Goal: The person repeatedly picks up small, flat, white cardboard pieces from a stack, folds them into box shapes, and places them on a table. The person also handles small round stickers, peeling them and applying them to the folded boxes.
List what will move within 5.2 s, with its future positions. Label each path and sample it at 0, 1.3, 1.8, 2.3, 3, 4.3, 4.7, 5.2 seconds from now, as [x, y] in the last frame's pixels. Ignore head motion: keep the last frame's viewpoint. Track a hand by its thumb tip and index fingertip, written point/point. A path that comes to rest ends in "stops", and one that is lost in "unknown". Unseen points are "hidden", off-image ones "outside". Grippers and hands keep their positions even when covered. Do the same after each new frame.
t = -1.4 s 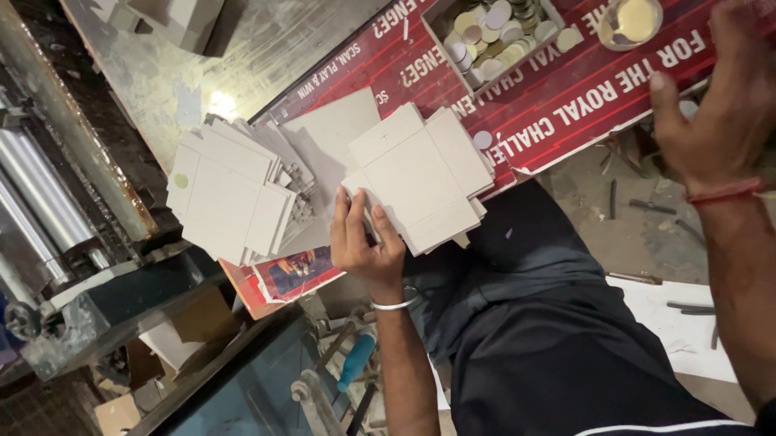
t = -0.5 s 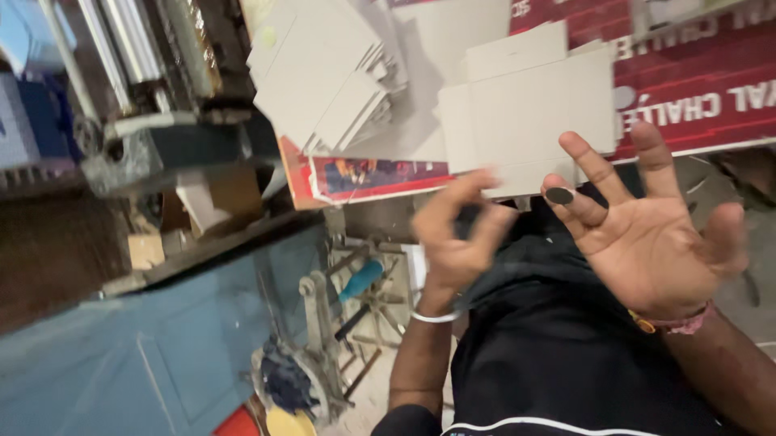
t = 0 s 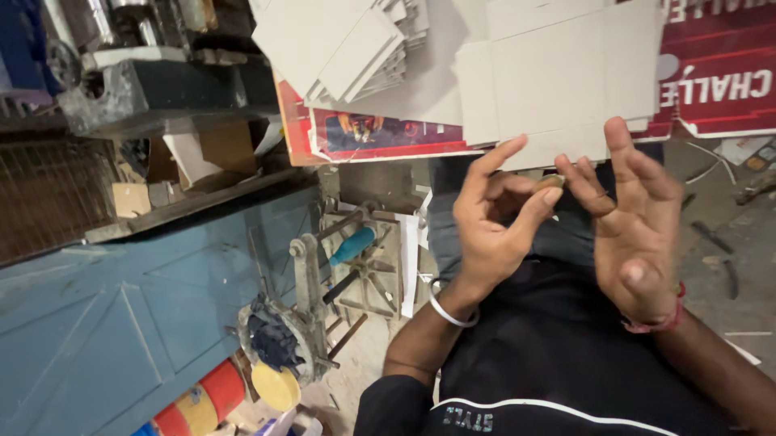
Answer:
small round adhesive disc: [549, 183] [576, 224] [588, 276] [587, 251] [598, 252] [586, 255] [575, 277] [593, 276]
left hand: [552, 195]/[521, 144] [568, 225]/[539, 169] [587, 289]/[591, 284] [583, 256]/[556, 179] [589, 260]/[572, 177] [580, 265]/[576, 189] [570, 291]/[582, 192] [588, 278]/[611, 207]
right hand: [623, 266]/[638, 157] [589, 223]/[584, 222] [598, 285]/[590, 236] [623, 226]/[584, 230] [641, 224]/[597, 231] [598, 253]/[590, 237] [582, 278]/[581, 265] [595, 266]/[598, 263]

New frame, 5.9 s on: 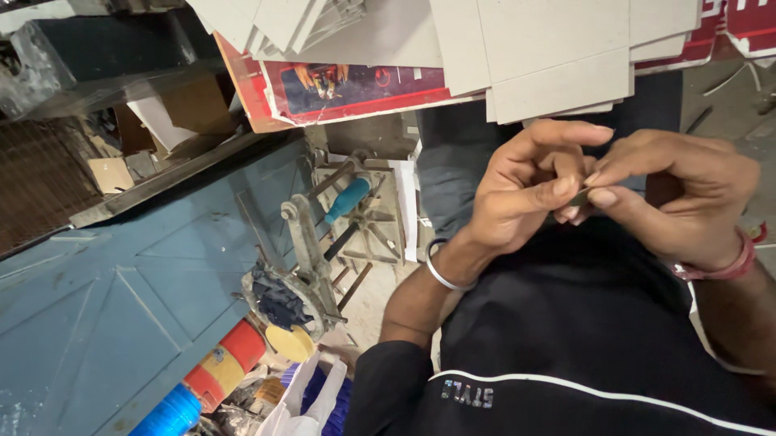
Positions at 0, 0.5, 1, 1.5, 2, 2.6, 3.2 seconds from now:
small round adhesive disc: [581, 195] [582, 188] [582, 184] [589, 189] [581, 196] [585, 161] [605, 142]
left hand: [567, 178]/[598, 139] [569, 199]/[554, 148] [549, 196]/[548, 143] [568, 190]/[565, 150] [586, 204]/[569, 123] [591, 203]/[581, 164] [590, 154]/[612, 124]
right hand: [594, 188]/[599, 175] [602, 178]/[599, 175] [597, 172]/[596, 179] [604, 175]/[601, 178] [590, 194]/[585, 194] [598, 165]/[603, 158] [601, 145]/[613, 134]

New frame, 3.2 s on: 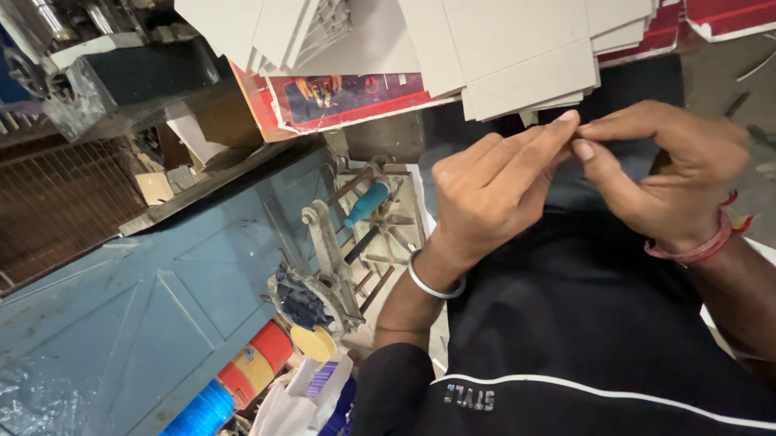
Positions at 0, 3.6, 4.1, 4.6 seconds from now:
right hand: [577, 134]/[587, 123] [591, 87]/[597, 72] [595, 87]/[593, 68] [595, 96]/[594, 66]

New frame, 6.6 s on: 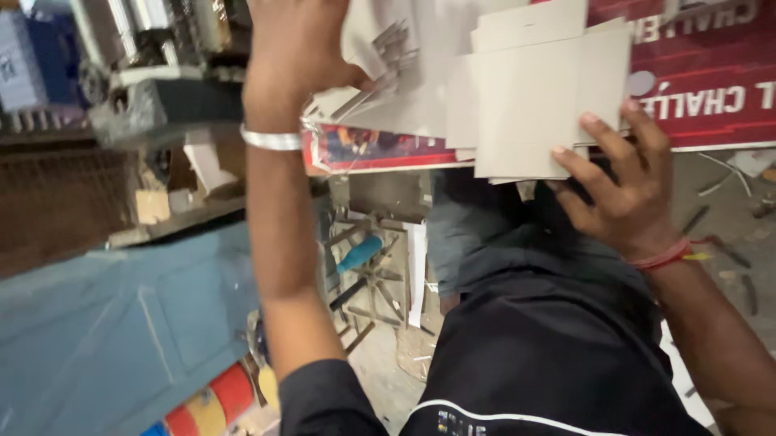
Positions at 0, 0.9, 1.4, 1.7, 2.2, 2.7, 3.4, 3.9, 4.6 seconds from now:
small round adhesive disc: hidden hidden hidden hidden hidden hidden [535, 209] [544, 218] [562, 220]
right hand: [556, 181]/[560, 152] [576, 181]/[593, 156] outside outside outside [600, 239]/[633, 174] [555, 254]/[568, 188] [546, 230]/[548, 216] [571, 227]/[572, 218]

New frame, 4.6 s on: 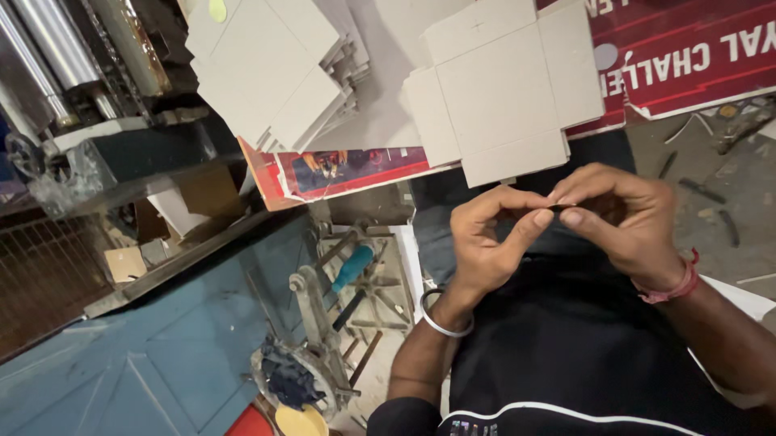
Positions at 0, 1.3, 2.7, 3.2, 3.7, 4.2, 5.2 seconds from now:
small round adhesive disc: [557, 207] [557, 206] [593, 201] [594, 190] [590, 208] [591, 212] [532, 197]
left hand: [545, 211]/[542, 204] [553, 212]/[534, 183] [570, 270]/[575, 201] [553, 282]/[576, 187] [511, 271]/[577, 198] [538, 263]/[589, 205] [518, 200]/[522, 196]
right hand: [566, 212]/[565, 203] [571, 208]/[579, 205] [597, 194]/[595, 198] [601, 188]/[602, 191] [607, 213]/[602, 211] [597, 214]/[596, 215] [577, 209]/[594, 173]

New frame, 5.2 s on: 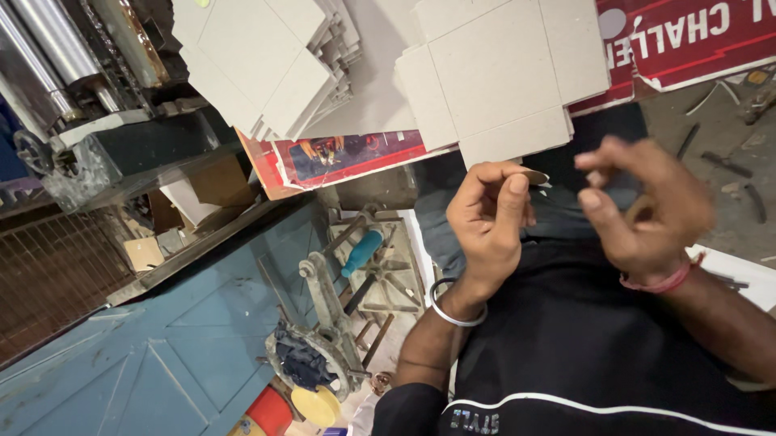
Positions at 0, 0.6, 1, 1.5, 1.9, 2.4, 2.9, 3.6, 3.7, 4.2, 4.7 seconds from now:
small round adhesive disc: [533, 177] [543, 192] [538, 178] [568, 217] [558, 204] [555, 215] [554, 210] [556, 204] [559, 197] [558, 179] [553, 172]
left hand: [519, 180]/[524, 176] [532, 186]/[527, 183] [529, 181]/[534, 180] [553, 203]/[558, 215] [546, 201]/[547, 210] [552, 205]/[542, 200] [536, 212]/[543, 202] [549, 198]/[537, 210] [550, 190]/[535, 207] [545, 166]/[537, 190] [541, 161]/[540, 188]
right hand: [581, 189]/[600, 149] [547, 207]/[552, 180] [544, 216]/[546, 172] [566, 213]/[573, 201] [555, 213]/[568, 199] [542, 235]/[557, 215] [551, 219]/[563, 210] [554, 197]/[567, 180] [557, 194]/[569, 177] [561, 173]/[573, 159] [553, 176]/[561, 176]

